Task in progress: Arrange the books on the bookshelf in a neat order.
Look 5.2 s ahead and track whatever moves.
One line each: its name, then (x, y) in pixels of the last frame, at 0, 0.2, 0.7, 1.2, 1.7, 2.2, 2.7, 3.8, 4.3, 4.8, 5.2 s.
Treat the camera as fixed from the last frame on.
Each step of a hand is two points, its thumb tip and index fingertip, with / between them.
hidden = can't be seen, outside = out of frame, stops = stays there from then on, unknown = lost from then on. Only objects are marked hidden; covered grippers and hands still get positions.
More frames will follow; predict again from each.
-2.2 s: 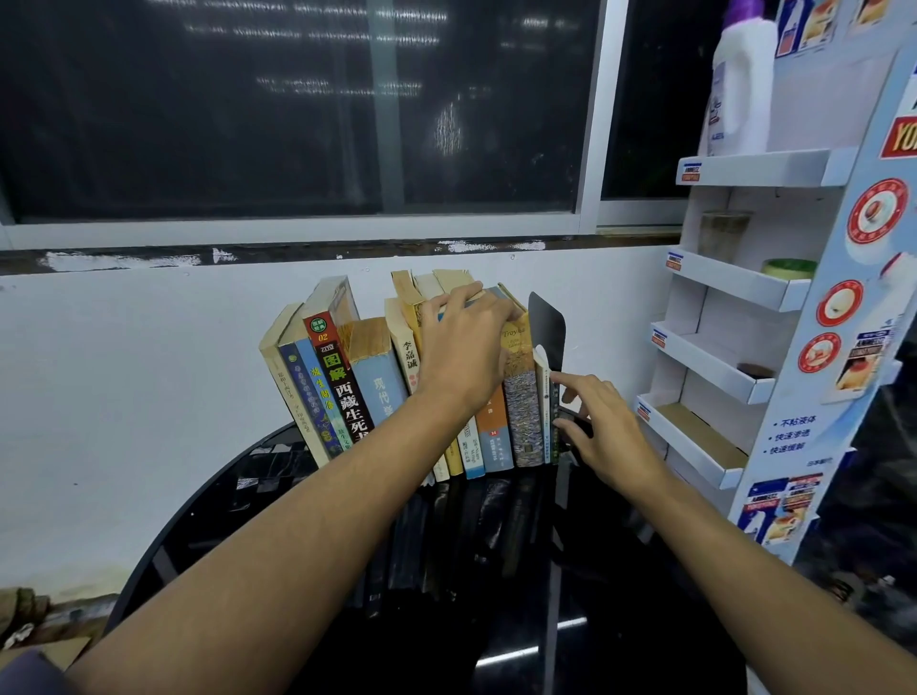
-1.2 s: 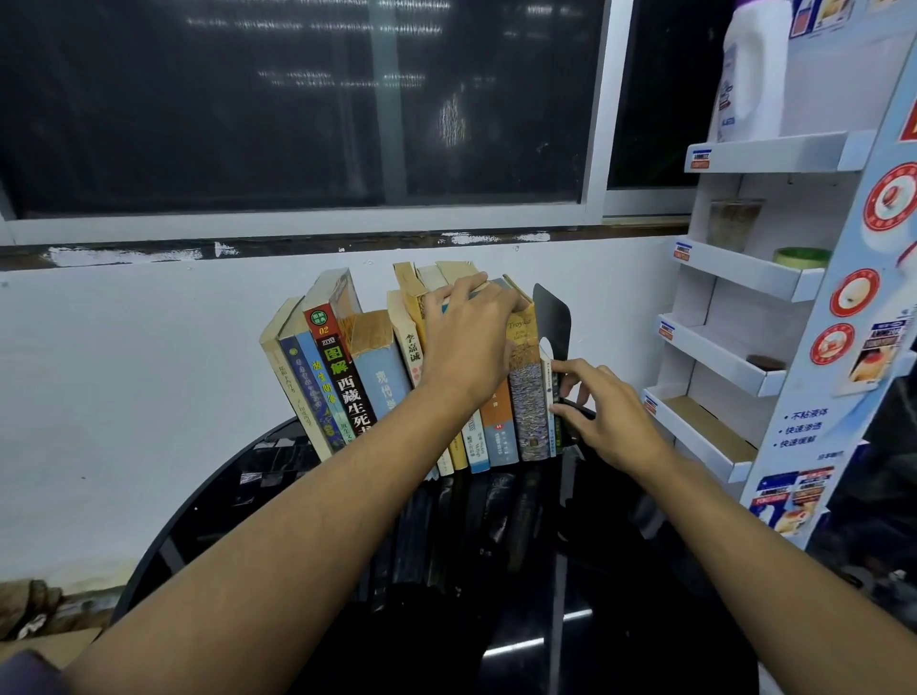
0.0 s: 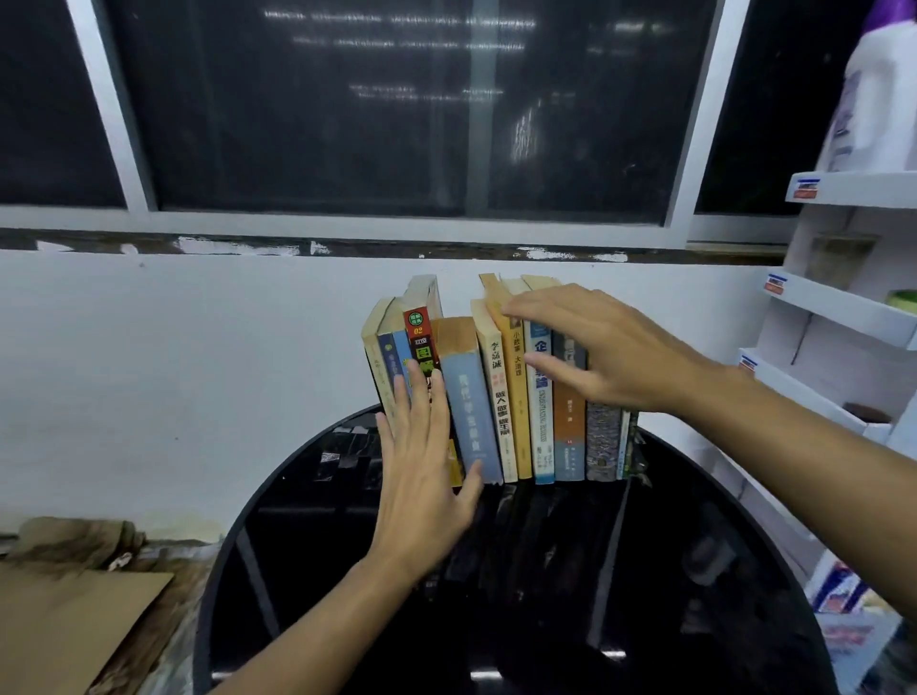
left hand: (481, 456)/(425, 369) (462, 452)/(390, 377) (464, 442)/(390, 371) (480, 430)/(405, 376) (464, 421)/(413, 380) (461, 420)/(408, 384) (462, 420)/(412, 384) (452, 430)/(410, 385) (471, 425)/(424, 381) (465, 444)/(437, 382) (466, 444)/(436, 380)
right hand: (528, 357)/(503, 305) (468, 333)/(436, 288) (401, 336)/(368, 312) (415, 358)/(372, 318) (433, 369)/(387, 316) (437, 374)/(382, 323) (444, 370)/(388, 321) (452, 368)/(406, 315) (460, 371)/(407, 298) (474, 364)/(428, 292) (476, 363)/(431, 291)

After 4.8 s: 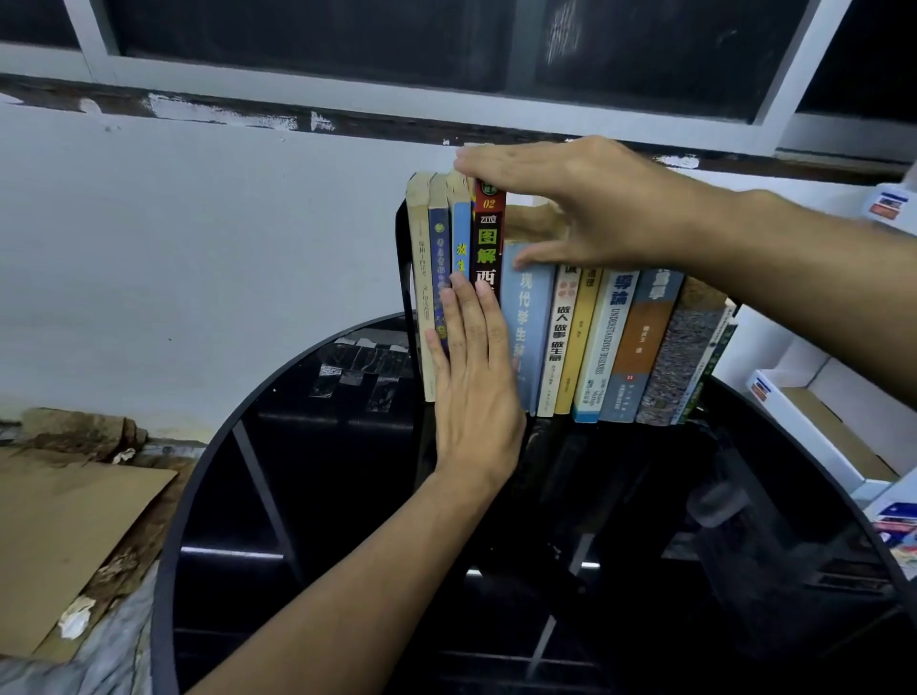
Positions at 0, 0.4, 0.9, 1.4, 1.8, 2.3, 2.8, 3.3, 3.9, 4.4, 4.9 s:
left hand: (493, 367)/(468, 286) (494, 367)/(467, 283) (543, 358)/(476, 283) (548, 353)/(476, 283) (552, 360)/(477, 282) (574, 359)/(535, 272) (574, 353)/(536, 273) (594, 362)/(554, 277) (586, 359)/(553, 277) (630, 356)/(587, 270) (624, 356)/(592, 273)
right hand: (519, 265)/(466, 154) (522, 263)/(471, 152) (555, 281)/(504, 146) (555, 275)/(505, 147) (555, 274)/(509, 146) (600, 286)/(565, 159) (597, 283)/(564, 152) (607, 287)/(582, 139) (605, 280)/(578, 159) (645, 290)/(620, 169) (641, 286)/(620, 176)

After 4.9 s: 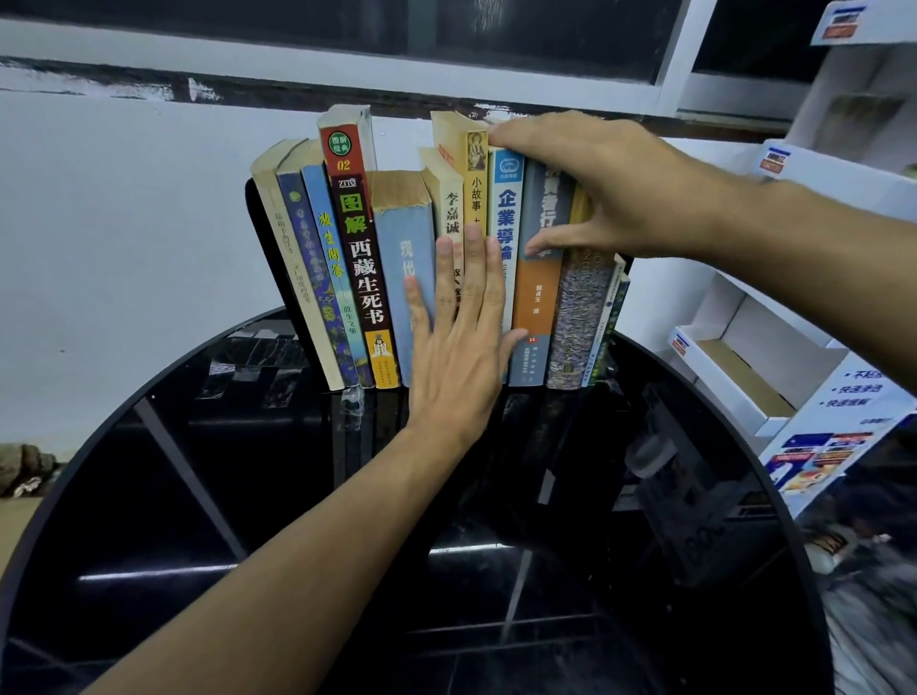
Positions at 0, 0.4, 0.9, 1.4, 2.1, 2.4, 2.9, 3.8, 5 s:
left hand: (527, 324)/(481, 239) (530, 324)/(485, 240) (529, 319)/(485, 237) (566, 352)/(525, 253) (560, 352)/(528, 251) (590, 355)/(531, 249) (600, 355)/(537, 243) stops
right hand: (530, 249)/(497, 132) (529, 247)/(502, 131) (532, 253)/(501, 128) (585, 267)/(561, 127) (581, 256)/(561, 125) (595, 297)/(590, 133) (605, 321)/(626, 155) (602, 312)/(630, 159) (610, 312)/(629, 152)

